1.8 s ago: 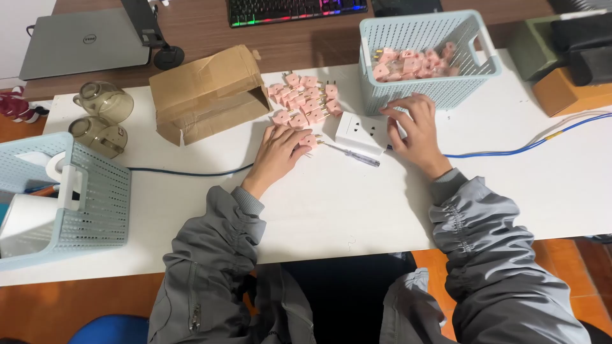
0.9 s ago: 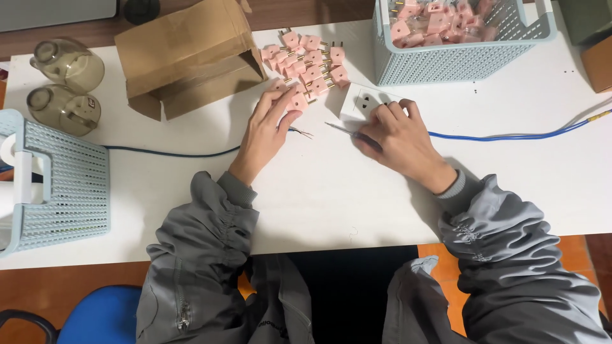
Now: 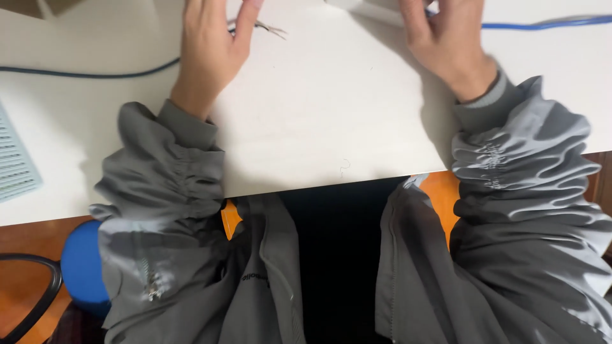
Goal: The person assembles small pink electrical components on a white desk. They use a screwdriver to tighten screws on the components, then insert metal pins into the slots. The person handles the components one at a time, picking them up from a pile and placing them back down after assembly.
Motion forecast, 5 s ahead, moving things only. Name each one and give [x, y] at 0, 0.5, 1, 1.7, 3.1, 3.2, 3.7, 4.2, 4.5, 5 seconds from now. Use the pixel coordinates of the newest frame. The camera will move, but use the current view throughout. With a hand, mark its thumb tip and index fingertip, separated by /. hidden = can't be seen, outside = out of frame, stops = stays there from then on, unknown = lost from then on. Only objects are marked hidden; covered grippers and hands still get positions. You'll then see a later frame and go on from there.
pink two-pin plug body: hidden hidden outside [292, 42] [291, 37] stops

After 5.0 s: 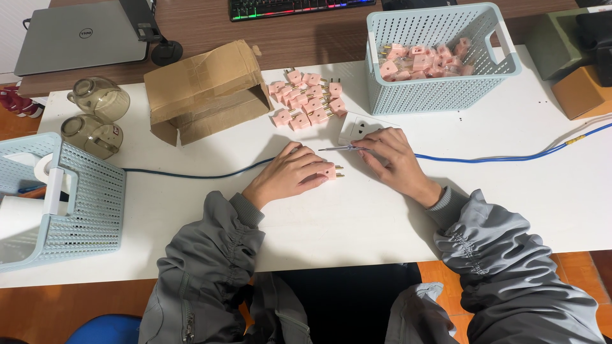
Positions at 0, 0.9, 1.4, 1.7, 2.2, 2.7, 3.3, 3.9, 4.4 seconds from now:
pink two-pin plug body: [328, 172] [328, 171] [328, 172] [328, 172] [329, 172] [330, 168] [346, 177] [335, 169] [334, 164]
clear-handled screwdriver: [348, 147] [349, 144] [356, 135] [377, 124] [421, 109] [406, 110] [416, 116] [388, 112] [365, 131]
left hand: [326, 179]/[329, 168] [326, 180]/[330, 168] [326, 184]/[334, 163] [325, 180]/[330, 159] [324, 175]/[331, 158] [331, 175]/[328, 162] [347, 186]/[348, 171] [337, 174]/[341, 167] [333, 173]/[338, 149]
right hand: [360, 152]/[356, 145] [362, 149]/[358, 142] [367, 142]/[364, 133] [390, 129]/[382, 121] [420, 110]/[426, 86] [409, 117]/[404, 94] [406, 113]/[417, 112] [383, 116]/[387, 90] [364, 131]/[372, 108]

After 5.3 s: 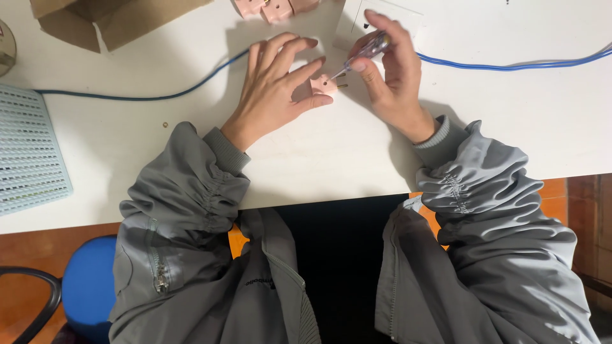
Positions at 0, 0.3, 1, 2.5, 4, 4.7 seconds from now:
clear-handled screwdriver: [361, 56] [356, 63] [349, 69] [335, 73] [335, 72] [335, 65]
left hand: [332, 98]/[321, 66] [328, 92]/[321, 81] stops
right hand: [356, 61]/[372, 17] [348, 71]/[360, 31] [337, 79]/[355, 55] [334, 71]/[320, 58] [342, 73]/[332, 49] [335, 70]/[330, 53]

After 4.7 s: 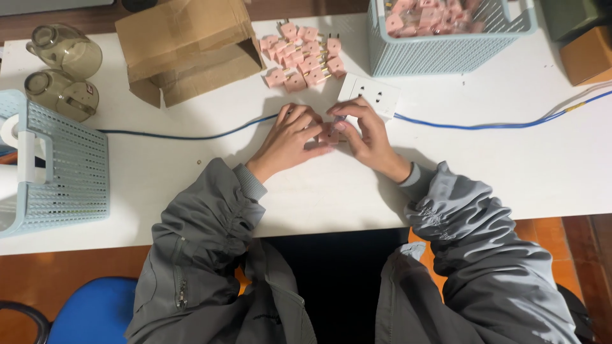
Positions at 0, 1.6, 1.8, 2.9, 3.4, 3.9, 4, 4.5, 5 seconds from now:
pink two-pin plug body: [329, 135] [330, 131] [333, 133] [327, 127] [307, 107] [307, 105] [306, 106] [308, 107] [303, 106]
pink plug cover: hidden hidden hidden [332, 138] [329, 138] [334, 126] stops
clear-handled screwdriver: [338, 119] hidden hidden [378, 89] [353, 137] [356, 129] [356, 126] [357, 107] [358, 102]
left hand: [331, 149]/[325, 132] [315, 126]/[313, 103] [333, 150]/[332, 123] [318, 126]/[328, 120] [299, 108]/[309, 94] [298, 108]/[307, 92] [298, 108]/[307, 93] [299, 108]/[310, 94] [295, 104]/[309, 91]
right hand: [339, 123]/[335, 111] [430, 57]/[425, 60] unknown

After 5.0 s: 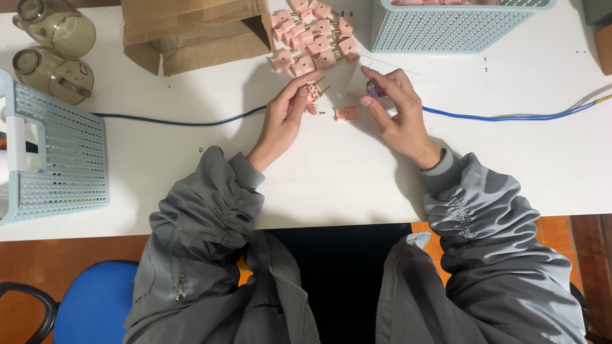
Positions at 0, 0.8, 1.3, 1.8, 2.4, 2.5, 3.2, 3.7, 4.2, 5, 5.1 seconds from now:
pink plug cover: [346, 114] [346, 114] [346, 114] [346, 114] [346, 114] [346, 114] [346, 114] [346, 110] [356, 106] [381, 103] [379, 106]
clear-handled screwdriver: [373, 89] [377, 96] [377, 90] [384, 88] [384, 86] [384, 88] [401, 88] [370, 119] [367, 106] [400, 106] [397, 110]
left hand: [304, 89]/[319, 75] [318, 105]/[314, 78] [325, 104]/[321, 76] [324, 106]/[324, 83] [323, 104]/[321, 80] [323, 103]/[322, 82] [320, 101]/[319, 80] [310, 102]/[312, 88] [311, 100]/[308, 79] [318, 105]/[315, 86] [318, 105]/[314, 87]
right hand: [364, 98]/[366, 69] [364, 98]/[365, 73] [365, 98]/[369, 70] [373, 95]/[382, 71] [382, 93]/[379, 72] [380, 97]/[372, 82] [389, 94]/[388, 64] [352, 117]/[346, 109] [359, 108]/[355, 97] [381, 99]/[384, 92] [379, 108]/[376, 99]

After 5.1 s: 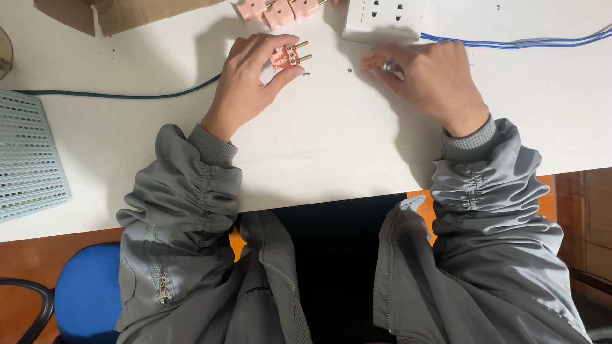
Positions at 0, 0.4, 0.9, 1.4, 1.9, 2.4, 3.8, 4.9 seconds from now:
pink two-pin plug body: [286, 56] [284, 55] [284, 54] [285, 56] [288, 60] [324, 96] [322, 99] [324, 101]
clear-handled screwdriver: [395, 68] [379, 87] [353, 91] [342, 88] [374, 76] [390, 45] [341, 92] [345, 93]
small metal screw: [306, 74] [306, 74] [304, 74] [307, 63] [311, 52] stops
tiny metal nut: [349, 70] [338, 73] [330, 67] [321, 61] [310, 54] stops
left hand: [301, 68]/[295, 45] [300, 66]/[294, 44] [299, 65]/[294, 45] [299, 65]/[294, 45] [299, 70]/[296, 49] [333, 111]/[331, 85] [330, 109]/[322, 101] [333, 113]/[327, 99]
right hand: [374, 66]/[370, 56] [357, 88]/[340, 73] [335, 97]/[310, 77] [329, 87]/[314, 66] [358, 74]/[350, 59] [373, 58]/[370, 40] [342, 92]/[333, 75] [348, 95]/[334, 73]

